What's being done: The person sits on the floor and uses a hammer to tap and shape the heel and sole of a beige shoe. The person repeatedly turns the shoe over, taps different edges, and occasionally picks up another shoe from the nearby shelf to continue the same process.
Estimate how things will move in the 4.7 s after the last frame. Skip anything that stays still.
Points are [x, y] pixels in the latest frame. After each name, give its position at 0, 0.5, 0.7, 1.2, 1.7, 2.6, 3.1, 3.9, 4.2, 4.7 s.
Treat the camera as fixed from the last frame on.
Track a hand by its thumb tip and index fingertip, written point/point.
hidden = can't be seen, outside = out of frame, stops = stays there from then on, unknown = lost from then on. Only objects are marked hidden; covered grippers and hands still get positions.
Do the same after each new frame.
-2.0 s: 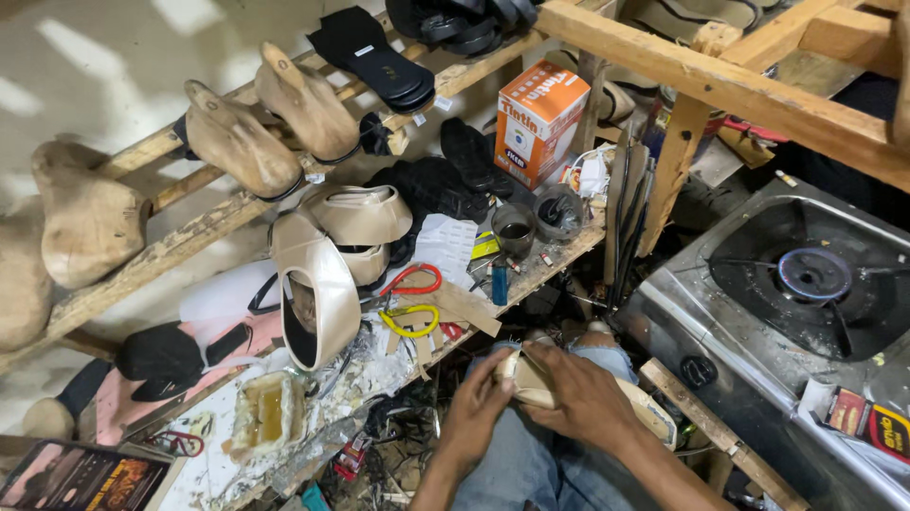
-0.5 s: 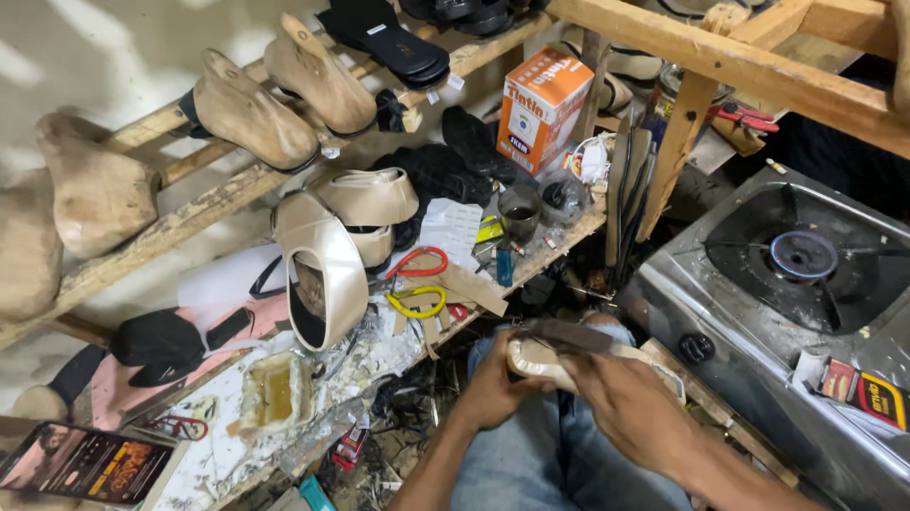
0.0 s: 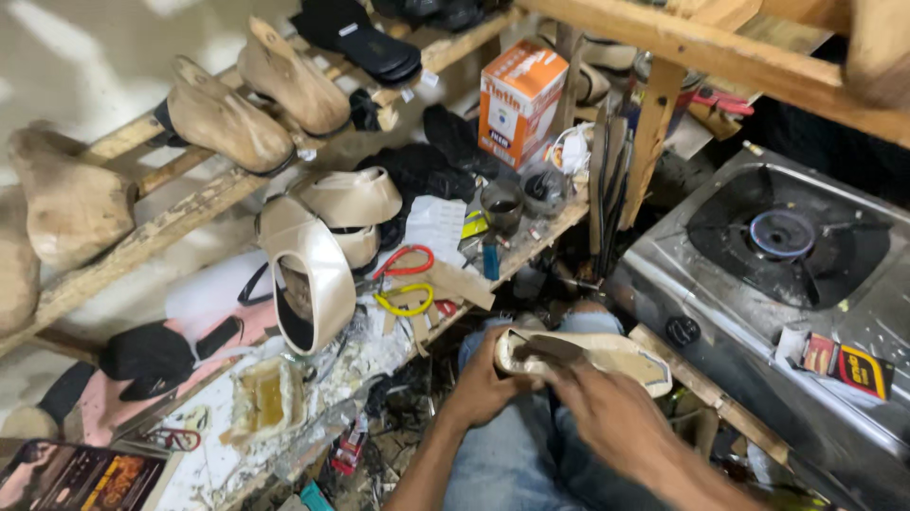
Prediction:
beige shoe on a last: [586, 362] [578, 362] [564, 358] [538, 354] [517, 399] [528, 406] [522, 411] [510, 406] [577, 372] [566, 356]
claw hammer: [557, 355] [510, 490] [510, 492] [527, 477] [537, 396] [519, 408] [521, 427] [508, 475] [539, 483] [539, 483]
left hand: [540, 383]/[522, 327] [536, 372]/[520, 319] [549, 377]/[521, 315] [501, 370]/[466, 309] [517, 403]/[495, 363] [502, 379]/[489, 387] [501, 391]/[481, 398] [453, 391]/[461, 386] [490, 334]/[518, 342] [533, 378]/[514, 328]
right hand: [556, 374]/[552, 360] [521, 493]/[538, 501] [485, 505]/[492, 498] [507, 496]/[497, 441] [578, 439]/[537, 380] [563, 440]/[551, 406] [520, 457]/[518, 476] [526, 507]/[503, 458] [554, 462]/[551, 387] [560, 397]/[544, 328]

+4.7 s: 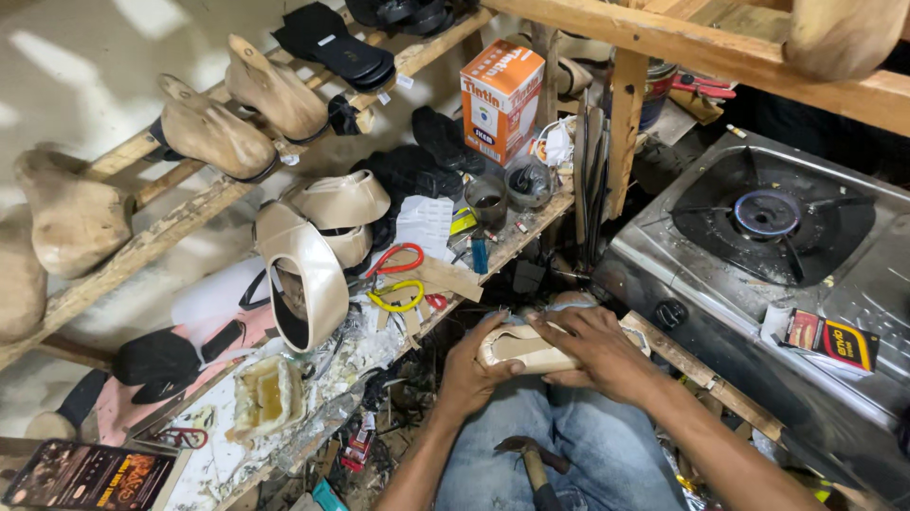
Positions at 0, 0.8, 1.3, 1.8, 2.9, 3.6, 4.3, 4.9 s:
beige shoe on a last: [557, 345] [573, 354] [565, 357] [573, 356] [573, 354] [586, 358] [556, 370] [538, 362]
claw hammer: [536, 467] [578, 407] [582, 343] [544, 362] [535, 376] [531, 426] [526, 483] [526, 483]
left hand: [525, 368]/[506, 320] [534, 400]/[515, 345] [535, 399]/[517, 348] [532, 401]/[515, 349] [530, 398]/[515, 353] [578, 395]/[542, 330] [520, 402]/[497, 350] [520, 382]/[507, 333]
right hand: [553, 386]/[534, 319] [583, 435]/[565, 403] [582, 371]/[577, 394] [558, 375]/[560, 407] [542, 395]/[546, 384] [718, 386]/[712, 393] [476, 303]/[480, 296] [440, 262]/[447, 257]

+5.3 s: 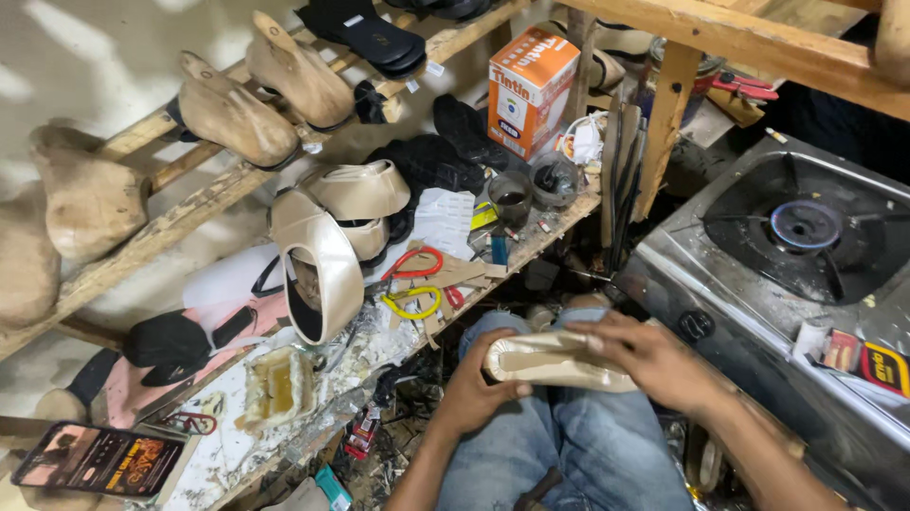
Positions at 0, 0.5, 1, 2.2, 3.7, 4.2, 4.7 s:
beige shoe on a last: [562, 362] [558, 358] [575, 360] [594, 308] [443, 362] [507, 333] [546, 371]
claw hammer: [537, 495] [537, 495] outside [555, 488] stops
black scissors: hidden hidden hidden hidden hidden outside [582, 393]
left hand: [533, 388]/[513, 332] [526, 357]/[513, 339] [518, 351]/[511, 338] [591, 361]/[567, 289] [381, 297]/[430, 297] [472, 238]/[521, 247] [524, 335]/[577, 308]
right hand: [581, 344]/[561, 327] [565, 374]/[554, 332] [542, 505]/[550, 488] [574, 498]/[571, 431] [583, 493]/[589, 487] outside [578, 432]/[564, 426]

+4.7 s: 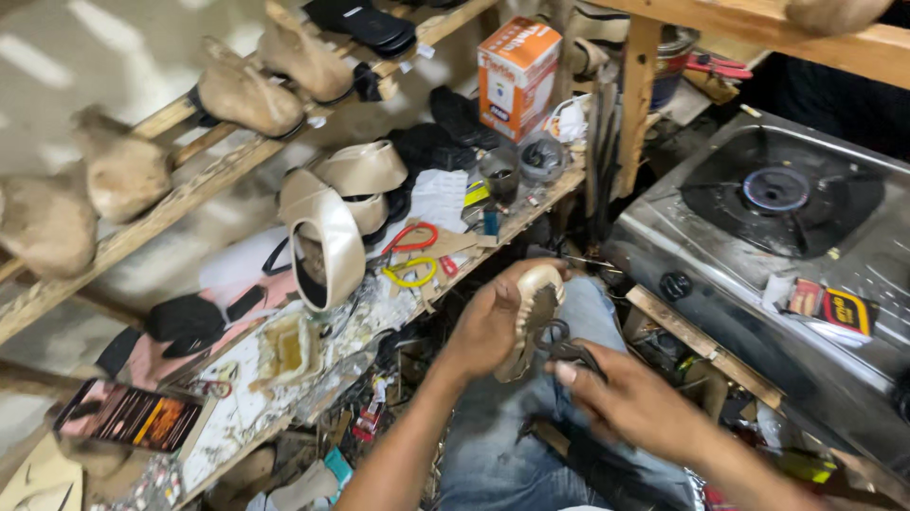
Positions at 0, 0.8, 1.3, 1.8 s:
beige shoe on a last: [528, 321] [457, 312] [458, 327] [549, 347]
black scissors: [566, 349] [482, 227] [446, 221] [446, 221]
left hand: [505, 284]/[558, 267] [421, 280]/[422, 252] [374, 279]/[422, 261] [507, 290]/[577, 304]
right hand: [562, 382]/[550, 381] [492, 259]/[490, 240] [472, 278]/[472, 270] [588, 299]/[600, 270]

